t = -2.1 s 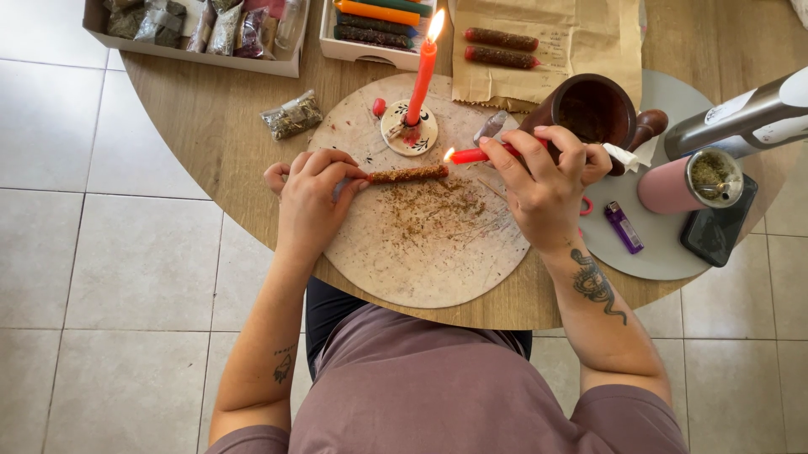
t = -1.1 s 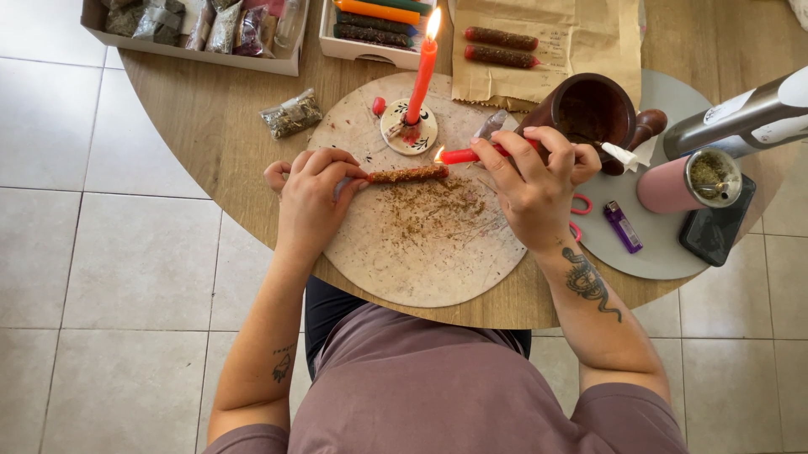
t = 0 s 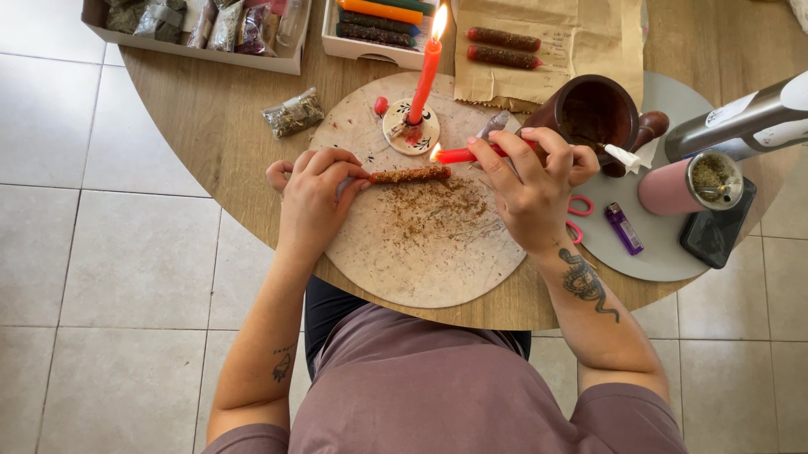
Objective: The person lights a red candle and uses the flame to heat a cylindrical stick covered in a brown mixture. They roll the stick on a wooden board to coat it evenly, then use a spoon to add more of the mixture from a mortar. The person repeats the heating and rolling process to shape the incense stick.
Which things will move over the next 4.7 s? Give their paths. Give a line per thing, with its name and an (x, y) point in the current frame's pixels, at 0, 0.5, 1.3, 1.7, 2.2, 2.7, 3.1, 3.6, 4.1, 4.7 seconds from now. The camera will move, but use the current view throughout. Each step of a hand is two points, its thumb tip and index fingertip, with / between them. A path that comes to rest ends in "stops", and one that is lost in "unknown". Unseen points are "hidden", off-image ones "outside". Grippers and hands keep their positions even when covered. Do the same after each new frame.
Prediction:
short plain red candle: (470, 154) (468, 154) (462, 154) (461, 154) (458, 153) (457, 155) (455, 155) (453, 156) stops
right hand: (484, 154)/(478, 145) (480, 156)/(476, 142) (473, 155)/(468, 143) (472, 155)/(467, 142) (471, 154)/(466, 143) (470, 156)/(464, 144) (469, 155)/(464, 143) (466, 154)/(460, 144) stops

